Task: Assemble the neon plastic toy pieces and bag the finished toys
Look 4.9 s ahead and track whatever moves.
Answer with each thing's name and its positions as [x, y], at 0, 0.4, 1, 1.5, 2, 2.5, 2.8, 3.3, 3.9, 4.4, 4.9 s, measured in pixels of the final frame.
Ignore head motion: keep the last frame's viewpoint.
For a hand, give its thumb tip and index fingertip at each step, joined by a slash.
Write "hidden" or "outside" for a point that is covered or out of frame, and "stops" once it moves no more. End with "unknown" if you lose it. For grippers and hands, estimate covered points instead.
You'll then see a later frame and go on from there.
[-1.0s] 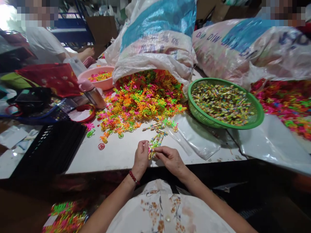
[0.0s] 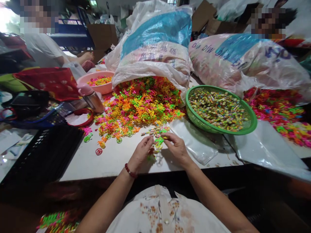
green toy bicycle: [159, 140] [145, 151] [148, 152] [151, 153] [152, 154] [148, 157] [145, 155] [145, 155] hidden hidden hidden
yellow-orange toy bicycle: hidden hidden hidden hidden hidden hidden hidden [135, 127] [144, 151] [142, 155] [141, 153]
wrapped candy stick: hidden [160, 146] [165, 144] [155, 149] [155, 150] [151, 155] hidden hidden hidden hidden hidden
wrapped candy stick: hidden hidden hidden hidden hidden hidden hidden [164, 140] [147, 143] [147, 143] hidden
left hand: [153, 139]/[156, 139] [144, 141]/[141, 145] [145, 141]/[145, 146] [149, 144]/[149, 149] [149, 145]/[149, 150] [144, 147]/[144, 152] [135, 139]/[137, 139] [137, 129]/[137, 130] [146, 152]/[148, 144] [141, 150]/[139, 151] [98, 140]/[98, 139]
right hand: [164, 139]/[160, 135] [161, 146]/[157, 144] [164, 145]/[162, 144] [154, 151]/[153, 151] [155, 152]/[152, 153] [150, 157]/[145, 158] [160, 141]/[159, 142] [165, 143]/[163, 141] [147, 149]/[144, 147] [146, 155]/[142, 152] [149, 156]/[147, 153]

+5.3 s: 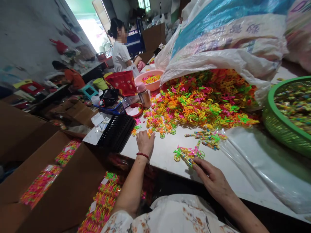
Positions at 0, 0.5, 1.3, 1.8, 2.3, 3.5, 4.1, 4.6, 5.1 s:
orange toy bicycle: [150, 133] [160, 135] [188, 149] [185, 157] [187, 158] [187, 160] [180, 147] stops
wrapped candy stick: hidden [186, 150] [195, 158] [195, 156] [192, 158] [188, 162] hidden hidden hidden
wrapped candy stick: hidden hidden hidden hidden hidden hidden hidden [190, 134] [183, 146]
left hand: [153, 134]/[148, 133] [160, 134]/[160, 135] [185, 151]/[181, 150] [185, 151]/[181, 151] [186, 151]/[183, 149] [184, 153]/[183, 151] [164, 132]/[160, 131] [160, 136]/[159, 134] [160, 135]/[158, 132]
right hand: [194, 166]/[189, 162] [186, 154]/[183, 153] [196, 154]/[196, 158] [195, 158]/[193, 159] [193, 161]/[189, 162] [191, 167]/[188, 169] [191, 136]/[190, 137] [189, 135]/[187, 135] [184, 149]/[181, 144]

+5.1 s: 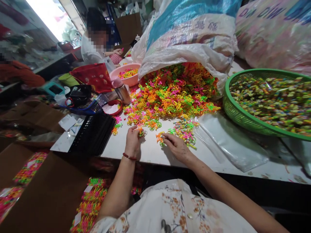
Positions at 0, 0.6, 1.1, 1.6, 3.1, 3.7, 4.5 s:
orange toy bicycle: [140, 131] [161, 142] [160, 143] [161, 143] [161, 139] hidden hidden
green toy bicycle: hidden hidden hidden hidden [155, 122] [151, 130] [165, 138]
wrapped candy stick: [163, 137] [165, 140] [164, 142] [164, 145] hidden hidden hidden
wrapped candy stick: hidden hidden hidden hidden [177, 121] [172, 133] [171, 137]
left hand: [141, 130]/[139, 127] [161, 136]/[159, 137] unknown
right hand: [164, 139]/[161, 136] [165, 143]/[161, 142] [165, 146]/[162, 142] [165, 148]/[161, 145] [178, 121]/[178, 122] [170, 136]/[168, 135] [169, 139]/[167, 133]

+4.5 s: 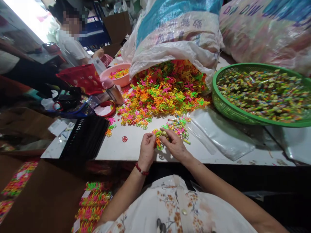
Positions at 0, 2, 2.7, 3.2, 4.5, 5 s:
green toy bicycle: [158, 135] [159, 140] [159, 141] [157, 141] [159, 142] hidden
green and yellow toy bicycle: hidden hidden hidden hidden [142, 132] [158, 134]
wrapped candy stick: [164, 133] [162, 141] [162, 143] [159, 144] hidden hidden
left hand: [156, 134]/[154, 136] [154, 132]/[155, 135] [155, 135]/[154, 135] [152, 135]/[151, 135] [142, 129]/[140, 128] [159, 135]/[161, 134]
right hand: [161, 136]/[160, 130] [163, 142]/[160, 142] [163, 144]/[161, 144] [159, 146]/[157, 148] [161, 135]/[165, 135] unknown

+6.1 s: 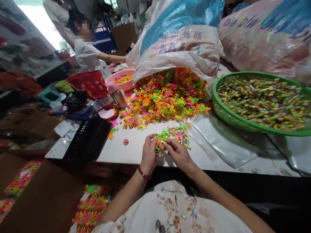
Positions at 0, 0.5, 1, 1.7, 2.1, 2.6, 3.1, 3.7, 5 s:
lime toy bicycle: hidden hidden hidden hidden [145, 134] [153, 138] [150, 143] [143, 146] [123, 146]
wrapped candy stick: hidden hidden hidden hidden [170, 128] [165, 138] [162, 141] [160, 144] [133, 135]
right hand: [164, 144]/[162, 146] [165, 144]/[162, 147] [163, 149]/[159, 147] [178, 119]/[180, 121] [171, 127]/[169, 125] [164, 141]/[163, 143] [163, 144]/[161, 145] [157, 146]/[157, 147] [132, 138]/[130, 136]

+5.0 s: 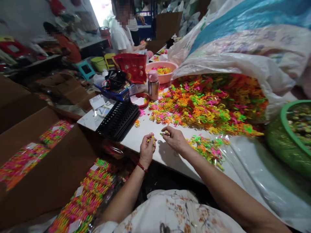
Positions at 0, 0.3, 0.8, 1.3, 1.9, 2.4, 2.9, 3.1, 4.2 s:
lime toy bicycle: [152, 140] [173, 151] [196, 164] [213, 175] [214, 179] [212, 180] [210, 180] [209, 179] [205, 173]
wrapped candy stick: [165, 133] [188, 146] [212, 162] [230, 180] [229, 180] [223, 181] [224, 179] [223, 177] [220, 170]
left hand: [155, 138]/[154, 136] [180, 152]/[178, 148] [208, 172]/[198, 167] [212, 176]/[204, 170] [213, 175]/[207, 175] [209, 173]/[204, 178] [206, 174]/[200, 180] [204, 171]/[197, 174] [205, 165]/[204, 165]
right hand: [163, 135]/[161, 131] [179, 147]/[179, 151] [204, 160]/[201, 160] [221, 180]/[209, 170] [222, 182]/[218, 179] [220, 182]/[211, 176] [217, 180]/[210, 179] [216, 178]/[210, 177] [217, 170]/[210, 166]

